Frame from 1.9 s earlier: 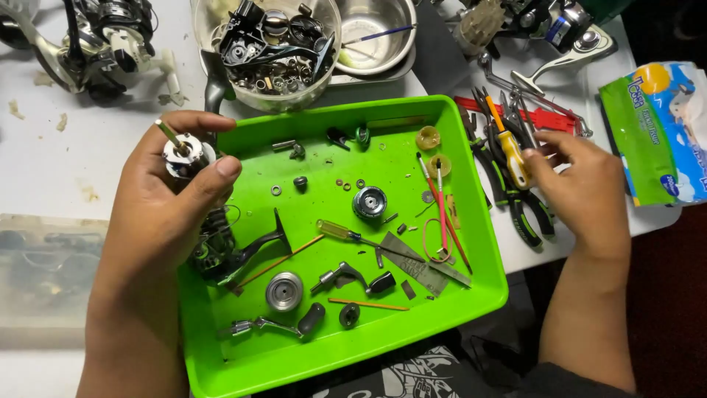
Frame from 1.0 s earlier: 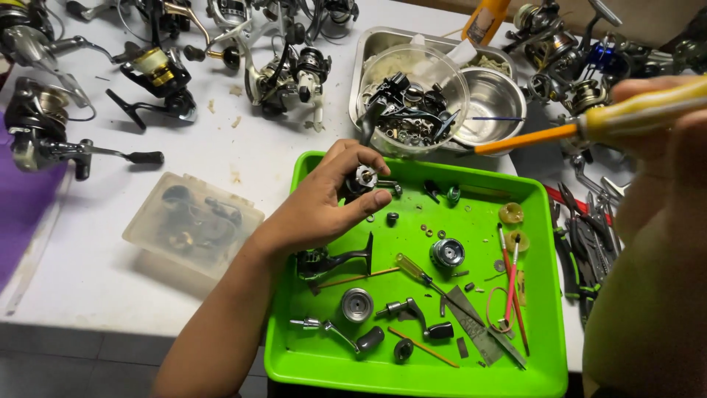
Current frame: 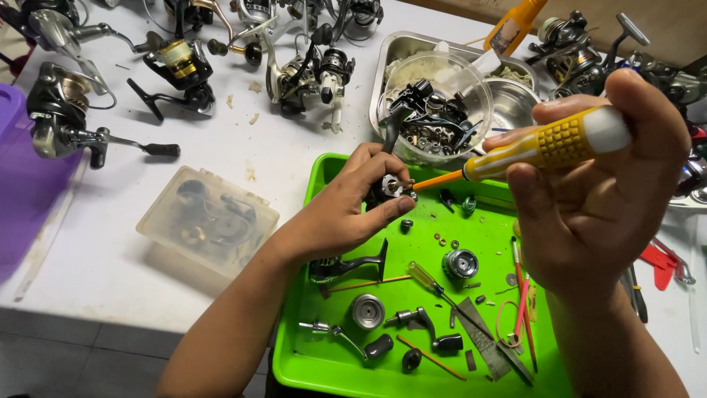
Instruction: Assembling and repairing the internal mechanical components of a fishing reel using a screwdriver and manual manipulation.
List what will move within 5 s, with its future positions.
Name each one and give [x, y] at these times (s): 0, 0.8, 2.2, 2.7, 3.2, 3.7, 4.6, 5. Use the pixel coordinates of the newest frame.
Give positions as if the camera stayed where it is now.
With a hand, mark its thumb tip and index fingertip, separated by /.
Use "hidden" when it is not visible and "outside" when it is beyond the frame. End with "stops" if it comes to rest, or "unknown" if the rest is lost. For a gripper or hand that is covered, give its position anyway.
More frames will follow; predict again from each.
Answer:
yellow-handled screwdriver with orange shaft: [494, 163] [490, 165] [484, 184] [483, 181] [478, 184] [480, 199] stops
left hand: [409, 203]/[408, 188] [408, 200]/[406, 186] [405, 194]/[399, 181] [403, 192]/[396, 179] [399, 193]/[394, 178] [400, 198]/[395, 183] stops
right hand: [521, 169]/[618, 91] [518, 174]/[615, 105] [519, 206]/[501, 161] [501, 201]/[508, 156] [489, 202]/[494, 183] [490, 229]/[493, 179] [485, 228]/[487, 179] [480, 211]/[484, 201]

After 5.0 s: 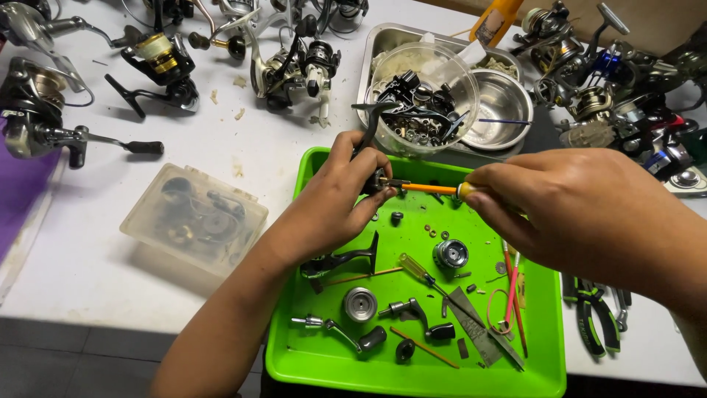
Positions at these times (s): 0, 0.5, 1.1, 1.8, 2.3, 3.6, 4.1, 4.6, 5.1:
yellow-handled screwdriver with orange shaft: [470, 192] [469, 193] [465, 190] [464, 179] [466, 182] [453, 174] stops
left hand: [391, 194]/[385, 179] [389, 196]/[384, 177] [390, 196]/[385, 179] [392, 195]/[385, 173] [393, 195]/[385, 174] [382, 191]/[373, 169] stops
right hand: [471, 202]/[474, 192] [475, 223]/[465, 166] [491, 202]/[469, 189] [468, 192]/[460, 178] [467, 202]/[460, 178] [451, 173]/[463, 176] [459, 178]/[454, 171] [459, 187]/[465, 177] [461, 177]/[458, 171]

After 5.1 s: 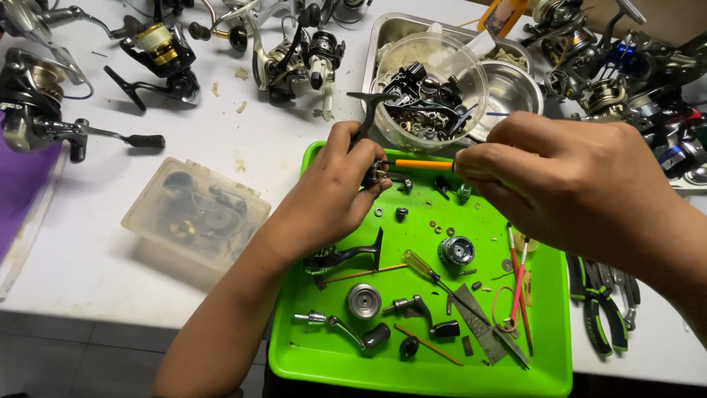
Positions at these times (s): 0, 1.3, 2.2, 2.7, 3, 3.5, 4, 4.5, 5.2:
yellow-handled screwdriver with orange shaft: [464, 167] [468, 170] [471, 168] [473, 168] [475, 168] [473, 171] [466, 171] [475, 177] [460, 188]
right hand: [471, 173]/[467, 166] [469, 179]/[473, 167] [475, 188]/[459, 142] [486, 189]/[461, 131] [481, 191]/[459, 153] [474, 191]/[462, 156] [488, 187]/[462, 171] [492, 190]/[474, 174] [470, 200]/[456, 179]

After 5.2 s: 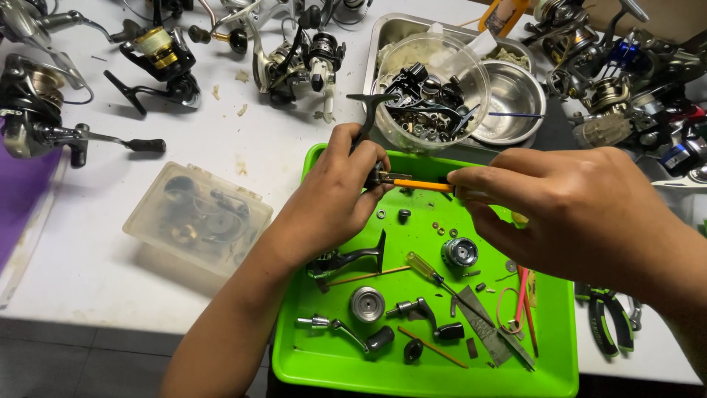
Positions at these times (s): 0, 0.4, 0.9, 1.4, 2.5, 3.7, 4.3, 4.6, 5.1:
left hand: [386, 187]/[383, 166] [389, 187]/[383, 168] [380, 185]/[378, 166] [385, 190]/[381, 171] [379, 187]/[377, 168] [377, 188]/[377, 168] [370, 189]/[374, 166] stops
right hand: [473, 201]/[458, 181] [476, 201]/[456, 182] [462, 202]/[460, 184] [469, 190]/[468, 185] [463, 191]/[470, 191] [457, 205]/[469, 181] [465, 192]/[467, 187] [459, 188]/[477, 197] [465, 213]/[447, 167]

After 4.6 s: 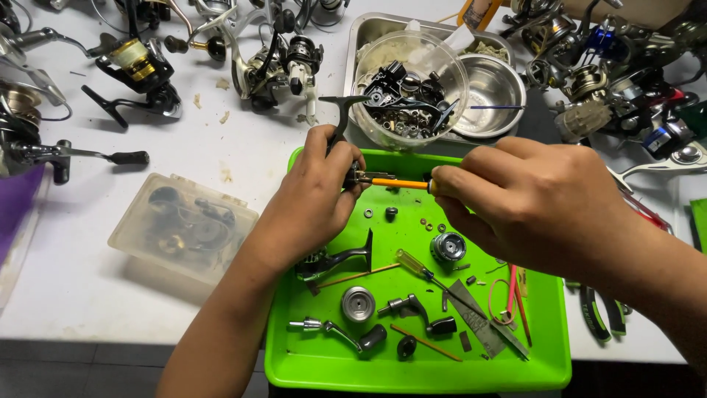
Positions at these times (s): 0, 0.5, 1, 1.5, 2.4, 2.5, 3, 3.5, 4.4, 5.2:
yellow-handled screwdriver with orange shaft: [441, 187] [445, 187] [443, 186] [444, 187] [440, 185] [443, 185] [485, 190] [589, 237] [572, 235] [572, 235]
silver retainer plate: hidden hidden hidden hidden hidden hidden hidden [349, 162] [359, 169] [367, 175]
left hand: [353, 188]/[354, 167] [354, 190]/[356, 169] [353, 189]/[355, 167] [353, 188]/[355, 165] [354, 186]/[353, 166] [354, 185]/[353, 165] [360, 182]/[355, 163] [370, 173]/[361, 159] [366, 185]/[365, 164] [366, 197]/[372, 169]
right hand: [437, 182]/[454, 191] [445, 207]/[425, 162] [451, 192]/[425, 169] [443, 210]/[432, 161] [448, 187]/[434, 174] [460, 180]/[431, 187] [488, 200]/[481, 186] [583, 238]/[589, 216] [375, 184]/[389, 176] [378, 184]/[379, 181]

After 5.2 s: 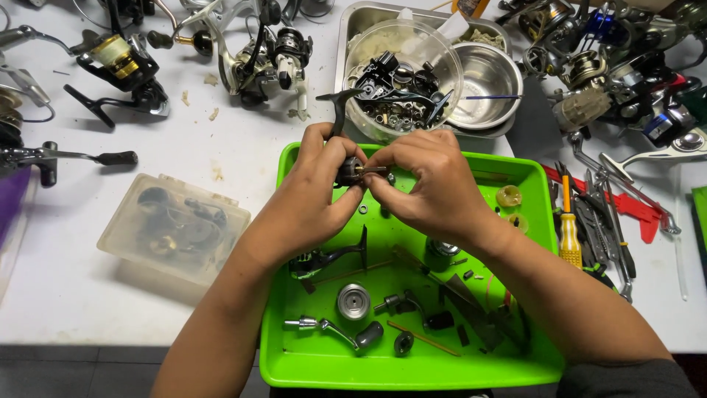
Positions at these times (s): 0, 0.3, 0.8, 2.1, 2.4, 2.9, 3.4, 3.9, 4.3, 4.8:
dark fishing reel body with shaft: [347, 168] [347, 169] [350, 171] [335, 162] [331, 158] [323, 149] [315, 143] [318, 144] [343, 164] [354, 176]
silver retainer plate: [358, 169] [358, 171] [362, 173] [409, 158] [406, 189] [412, 195] [409, 198] [405, 201] [401, 205] hidden
small metal bearing ring: [362, 209] [362, 209] [362, 209] [362, 209] [362, 209] [362, 209] [361, 211] [377, 192] [397, 168] [384, 177]
left hand: [358, 192]/[363, 163] [356, 192]/[363, 165] [355, 193]/[362, 165] [354, 180]/[353, 148] [353, 172]/[351, 147] [347, 162]/[339, 130] [340, 155]/[329, 122] [341, 158]/[332, 125] [364, 179]/[363, 154] [370, 196]/[377, 162]
right hand: [369, 178]/[370, 175] [372, 178]/[371, 174] [375, 178]/[372, 177] [409, 167]/[405, 145] [404, 202]/[401, 182] [407, 211]/[414, 191] [368, 211]/[372, 205] [367, 205]/[377, 206] [392, 180]/[409, 178] [380, 185]/[383, 172]

